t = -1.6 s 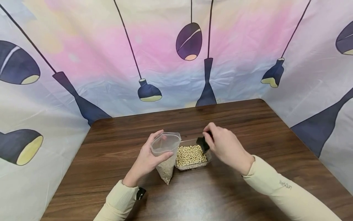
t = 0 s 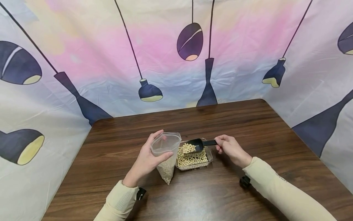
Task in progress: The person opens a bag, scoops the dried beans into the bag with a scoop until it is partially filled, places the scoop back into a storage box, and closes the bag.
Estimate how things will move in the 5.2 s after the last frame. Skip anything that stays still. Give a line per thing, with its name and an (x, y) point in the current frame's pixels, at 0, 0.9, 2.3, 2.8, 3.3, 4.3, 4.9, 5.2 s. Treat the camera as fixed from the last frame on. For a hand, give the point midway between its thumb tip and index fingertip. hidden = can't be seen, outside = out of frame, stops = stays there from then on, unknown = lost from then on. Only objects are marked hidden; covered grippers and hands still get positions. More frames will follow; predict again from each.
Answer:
black plastic scoop: (197, 145) (195, 118) (205, 143) (199, 151) (196, 153) (198, 124) (177, 127) (187, 124)
right hand: (211, 141) (215, 112) (202, 133) (206, 140) (206, 146) (214, 118) (192, 114) (194, 120)

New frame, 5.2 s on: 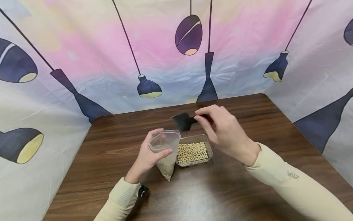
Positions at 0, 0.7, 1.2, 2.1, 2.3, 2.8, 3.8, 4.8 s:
black plastic scoop: (186, 121) (202, 141) (194, 147) (201, 129) (200, 120) (184, 113) (203, 143) (193, 147)
right hand: (193, 117) (205, 132) (204, 141) (217, 125) (217, 115) (205, 102) (198, 133) (206, 141)

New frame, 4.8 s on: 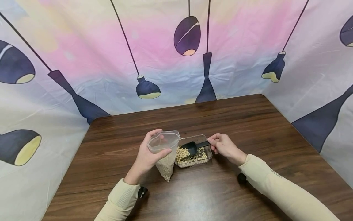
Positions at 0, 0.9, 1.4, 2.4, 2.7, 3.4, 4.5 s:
black plastic scoop: (192, 148) (195, 120) (174, 124) (189, 139) (195, 140) (188, 149) (198, 124)
right hand: (205, 141) (217, 113) (200, 109) (196, 133) (200, 134) (202, 142) (220, 119)

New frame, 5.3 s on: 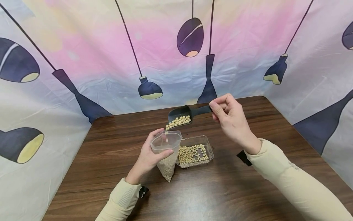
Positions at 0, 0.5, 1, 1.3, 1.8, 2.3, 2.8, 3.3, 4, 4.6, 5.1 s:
clear plastic zip bag: (167, 155) (166, 155) (166, 155) (166, 155) (164, 156) (158, 151) (160, 147) (160, 148) (160, 150) stops
black plastic scoop: (185, 115) (193, 111) (202, 153) (207, 155) stops
left hand: (163, 141) (163, 141) (152, 131) (158, 134) (156, 134) (136, 134) (140, 138) (140, 139) (148, 139) (148, 139) (147, 142)
right hand: (208, 105) (210, 109) (213, 137) (209, 137) (156, 156) (164, 145) (166, 135) (165, 128) (156, 136) (153, 139) (151, 141)

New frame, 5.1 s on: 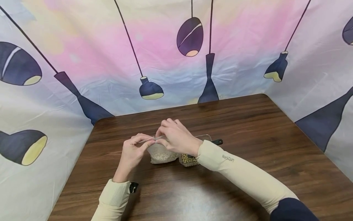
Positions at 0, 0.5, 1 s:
right hand: (153, 140) (156, 139) (163, 138)

